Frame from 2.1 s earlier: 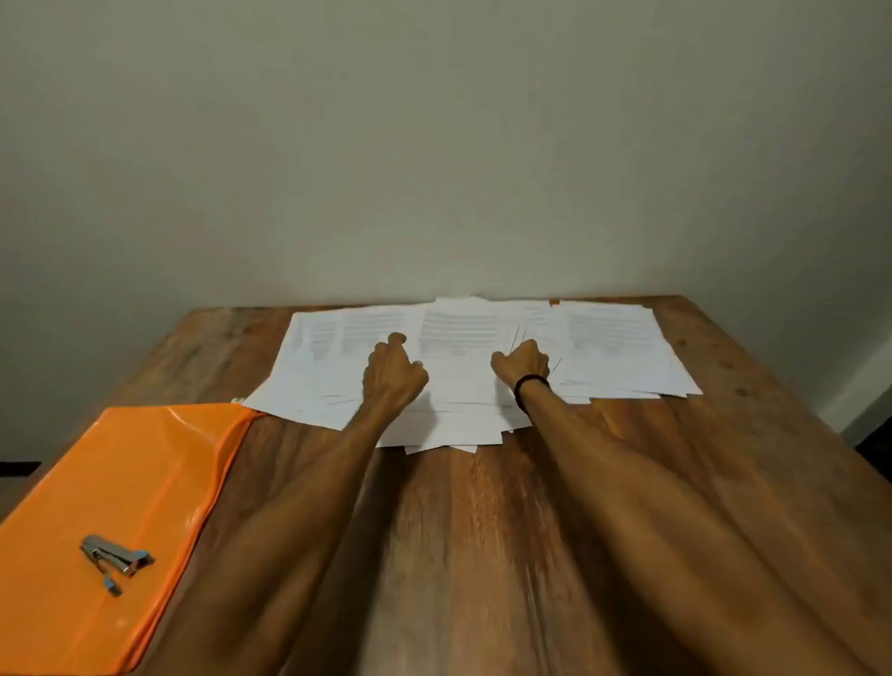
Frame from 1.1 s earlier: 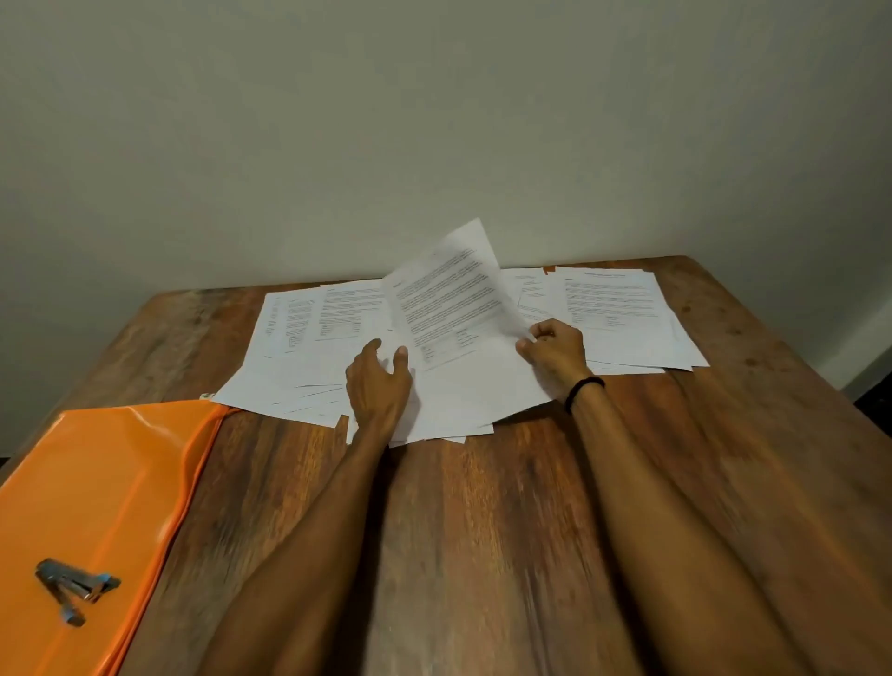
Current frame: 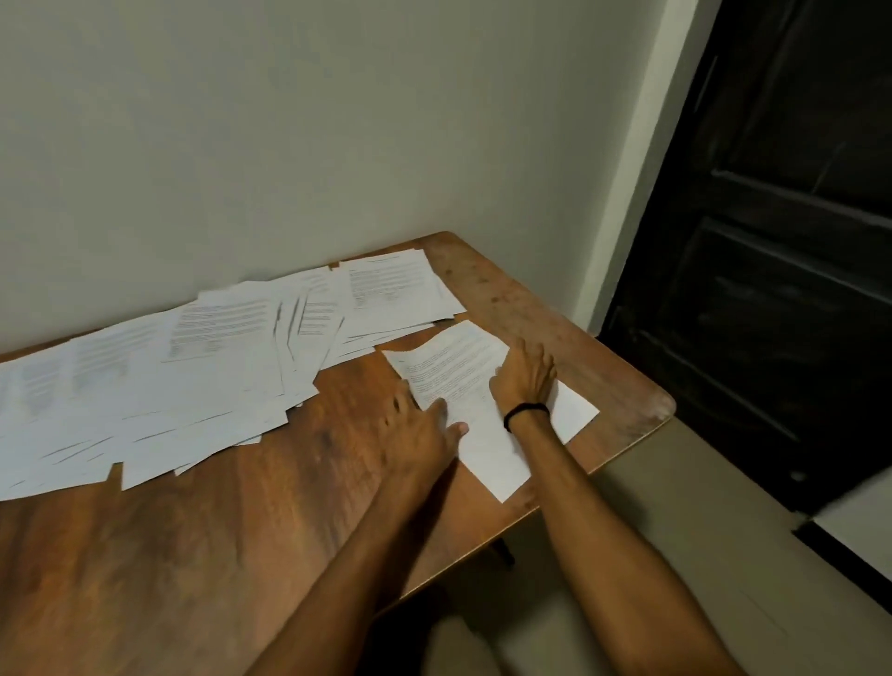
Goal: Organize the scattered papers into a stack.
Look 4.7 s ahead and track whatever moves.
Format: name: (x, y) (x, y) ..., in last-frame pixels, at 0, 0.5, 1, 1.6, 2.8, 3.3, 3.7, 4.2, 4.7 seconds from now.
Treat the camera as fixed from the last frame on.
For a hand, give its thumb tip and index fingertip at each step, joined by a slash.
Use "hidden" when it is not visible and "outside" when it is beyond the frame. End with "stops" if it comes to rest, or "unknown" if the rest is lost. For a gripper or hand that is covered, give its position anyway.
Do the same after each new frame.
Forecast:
printed white paper sheet: (481, 397) (540, 385) (542, 386) (556, 384) (556, 384) (556, 384) hidden hidden hidden
printed white paper sheet: (216, 355) (216, 355) (216, 355) (216, 355) (264, 325) (393, 370) (530, 382) (511, 402) (500, 403)
left hand: (465, 422)/(442, 405) (506, 406)/(486, 381) (493, 405)/(473, 379) (270, 403)/(225, 390) (213, 399)/(171, 395) (367, 383)/(356, 368) (500, 394)/(481, 354) (472, 408)/(435, 359) (455, 411)/(432, 384)
right hand: (500, 372)/(513, 346) (522, 369)/(541, 354) (523, 367)/(544, 348) (350, 365)/(350, 374) (336, 341)/(336, 348) (440, 345)/(448, 334) (579, 357)/(580, 350) (546, 374)/(560, 379) (524, 381)/(534, 371)

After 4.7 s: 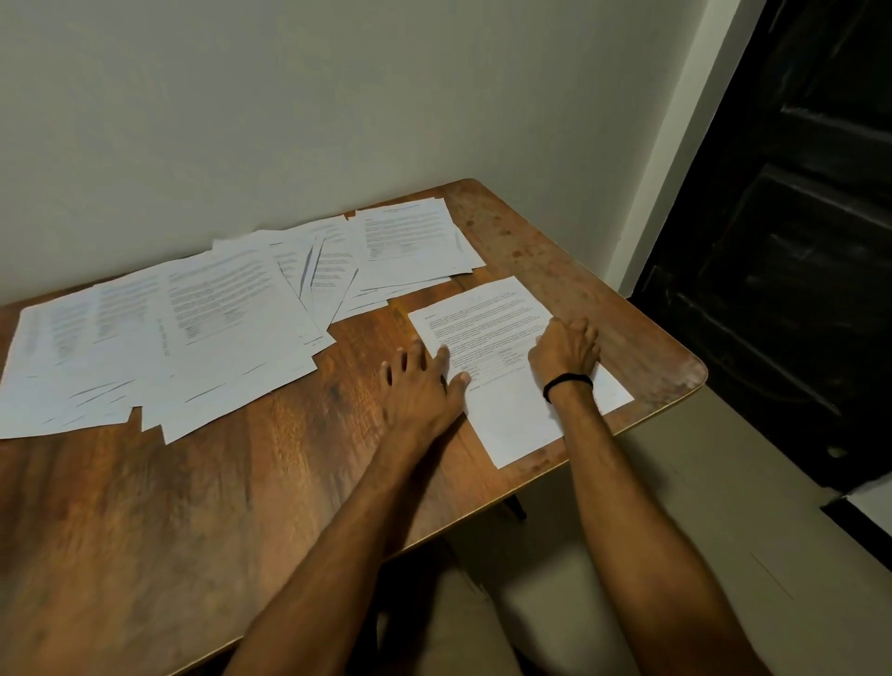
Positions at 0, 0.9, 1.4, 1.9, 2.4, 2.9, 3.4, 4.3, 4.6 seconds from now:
printed white paper sheet: (234, 321) (234, 321) (252, 310) (289, 341) (441, 340) (512, 353) (519, 358) (551, 353) (551, 353)
printed white paper sheet: hidden hidden hidden hidden (220, 347) (220, 347) (220, 347) (205, 333) (201, 330)
left hand: (465, 369)/(443, 341) (278, 372)/(222, 356) (263, 373)/(202, 358) (234, 365)/(223, 351) (388, 341)/(374, 322) (470, 364)/(438, 327) (449, 360)/(433, 354) (224, 383)/(182, 370) (165, 359)/(140, 365)
right hand: (541, 340)/(552, 331) (318, 335)/(324, 347) (295, 318)/(302, 302) (359, 347)/(350, 333) (484, 297)/(485, 286) (553, 327)/(557, 330) (541, 308)/(553, 306) (255, 337)/(272, 326) (279, 354)/(274, 333)

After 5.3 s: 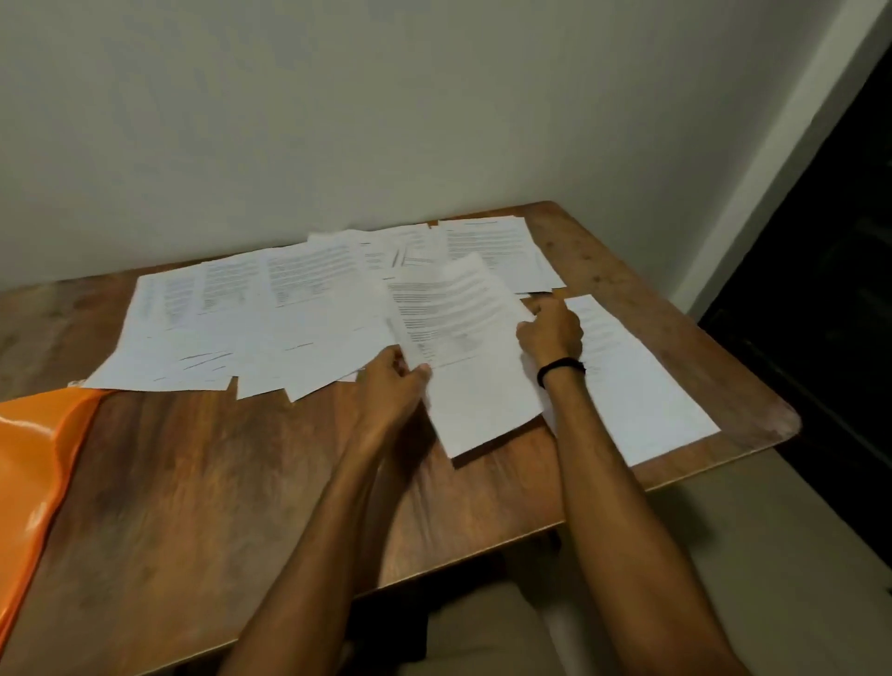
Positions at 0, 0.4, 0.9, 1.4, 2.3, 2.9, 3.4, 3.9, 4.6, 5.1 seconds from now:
printed white paper sheet: (457, 351) (590, 368) (592, 381) (600, 376) (600, 376) (600, 376) (600, 376) (600, 376) hidden hidden
printed white paper sheet: (318, 295) (318, 295) (318, 295) (318, 295) (318, 295) (318, 288) (318, 277) (354, 276) (585, 362) (589, 379)
left hand: (426, 363)/(420, 349) (561, 384)/(554, 363) (548, 400)/(536, 378) (383, 354)/(346, 334) (334, 369)/(290, 327) (335, 372)/(303, 345) (334, 364)/(300, 346) (308, 323)/(287, 300) (555, 399)/(544, 377) (546, 408)/(530, 379)
right hand: (529, 325)/(527, 315) (646, 353)/(648, 350) (630, 366)/(653, 358) (448, 339)/(446, 351) (356, 320)/(372, 324) (364, 325)/(370, 325) (375, 323)/(375, 313) (419, 323)/(426, 313) (629, 344)/(636, 337) (622, 360)/(643, 353)

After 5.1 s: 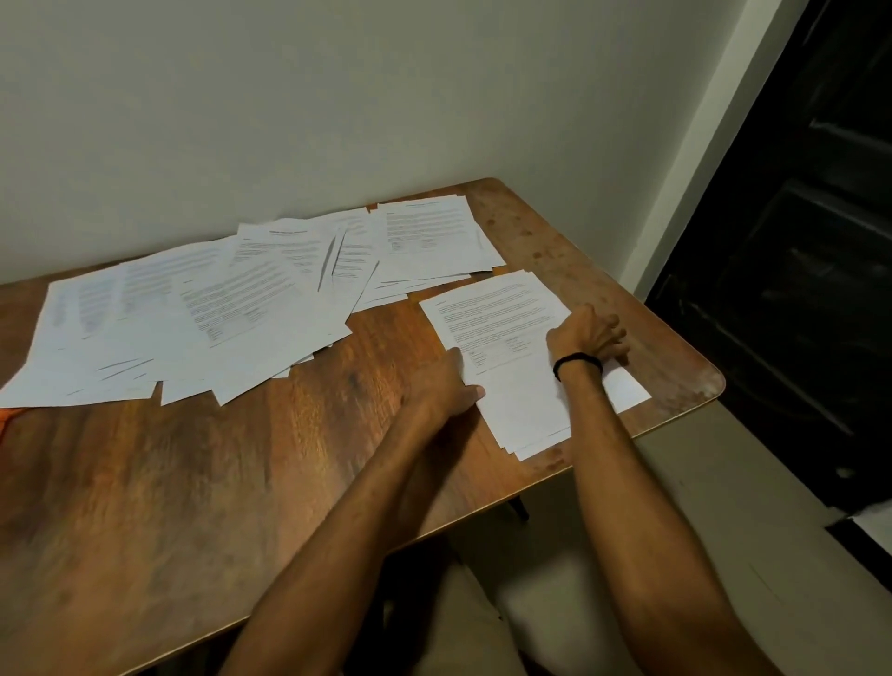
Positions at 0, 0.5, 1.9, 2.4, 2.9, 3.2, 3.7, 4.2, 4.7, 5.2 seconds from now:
printed white paper sheet: (258, 321) (258, 321) (467, 348) (524, 356) (530, 362) (545, 364) stops
printed white paper sheet: (279, 248) (279, 248) (279, 248) (279, 248) (279, 248) (279, 248) (279, 248) (243, 257) (330, 308) (357, 302)
left hand: (481, 388)/(466, 360) (298, 341)/(255, 322) (430, 358)/(409, 320) (478, 378)/(455, 358) (472, 377)/(460, 357) (361, 352)/(338, 335) (258, 341)/(232, 327) (260, 344)/(226, 330) (249, 350)/(256, 356) (318, 333)/(301, 335)
right hand: (557, 334)/(577, 325) (354, 304)/(353, 310) (522, 304)/(527, 297) (561, 331)/(584, 317) (560, 334)/(585, 322) (434, 316)/(439, 313) (292, 306)/(307, 310) (309, 306)/(305, 306) (407, 319)/(405, 322) (424, 310)/(415, 300)

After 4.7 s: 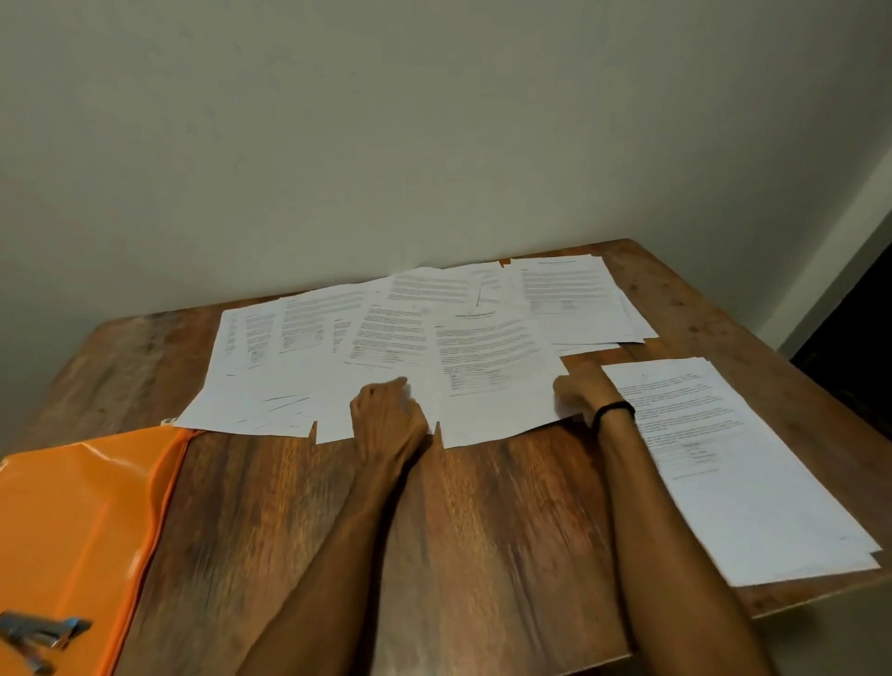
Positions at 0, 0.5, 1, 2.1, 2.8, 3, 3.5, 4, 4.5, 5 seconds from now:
printed white paper sheet: (495, 374) (530, 372) (706, 458) (720, 461) (720, 461) (720, 461) (720, 461) (720, 461) (720, 461) hidden
printed white paper sheet: (383, 355) (383, 355) (383, 355) (383, 355) (418, 409) (430, 403) (495, 326) (430, 394) (612, 444) (717, 458)
left hand: (403, 403)/(407, 408) (484, 400)/(457, 396) (678, 494)/(664, 456) (439, 467)/(400, 410) (427, 496)/(397, 433) (416, 489)/(370, 438) (388, 470)/(344, 444) (354, 446)/(351, 442) (575, 446)/(556, 399) (668, 485)/(651, 434)
right hand: (561, 390)/(561, 393) (599, 389)/(587, 376) (780, 465)/(800, 477) (447, 405)/(472, 394) (451, 431)/(495, 405) (486, 409)/(492, 403) (535, 390)/(538, 389) (501, 420)/(499, 411) (700, 418)/(704, 411) (736, 460)/(763, 449)

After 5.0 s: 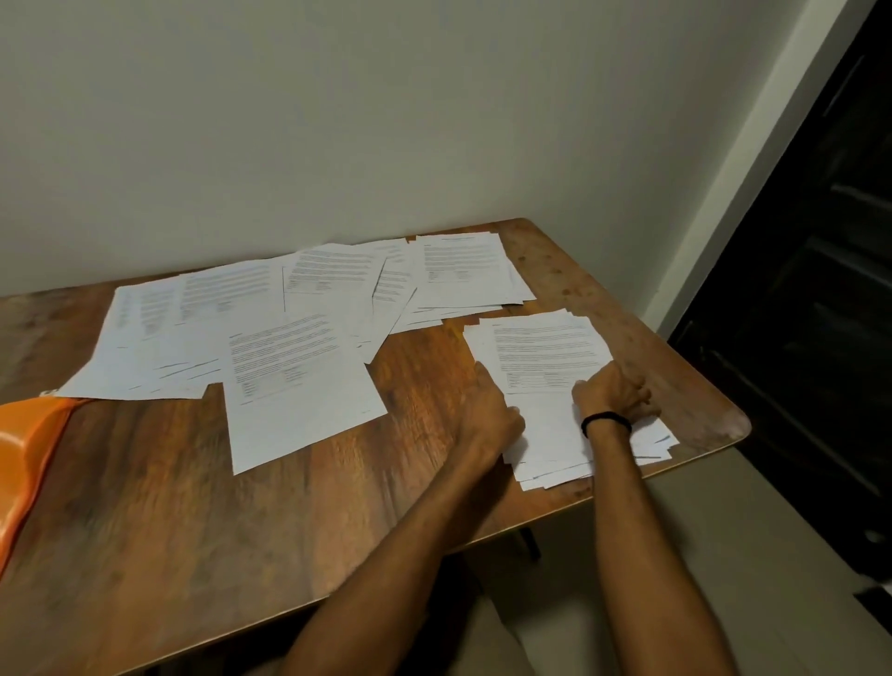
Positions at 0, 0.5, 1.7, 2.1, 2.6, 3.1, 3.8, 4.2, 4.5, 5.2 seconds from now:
printed white paper sheet: (564, 390) (572, 383) (584, 380) stops
printed white paper sheet: (297, 386) (297, 386) (414, 433) (447, 453) (449, 462) (449, 462) (449, 462) hidden hidden hidden
printed white paper sheet: (329, 286) (329, 286) (329, 286) (329, 286) (329, 286) (329, 286) (375, 275) (427, 433) (443, 447) (437, 444)
left hand: (518, 411)/(506, 370) (533, 418)/(528, 377) (391, 441)/(372, 406) (403, 452)/(393, 410) (323, 373)/(309, 351) (327, 334)/(309, 321) (292, 308)/(304, 327) (358, 396)/(348, 374) (374, 409)/(364, 384) (365, 406)/(329, 379)
right hand: (581, 392)/(603, 382) (595, 380)/(604, 373) (450, 404)/(467, 394) (419, 418)/(438, 390) (413, 395)/(431, 381) (346, 296)/(367, 299) (426, 303)/(431, 294) (460, 398)/(473, 395) (470, 405)/(492, 377) (410, 405)/(429, 378)

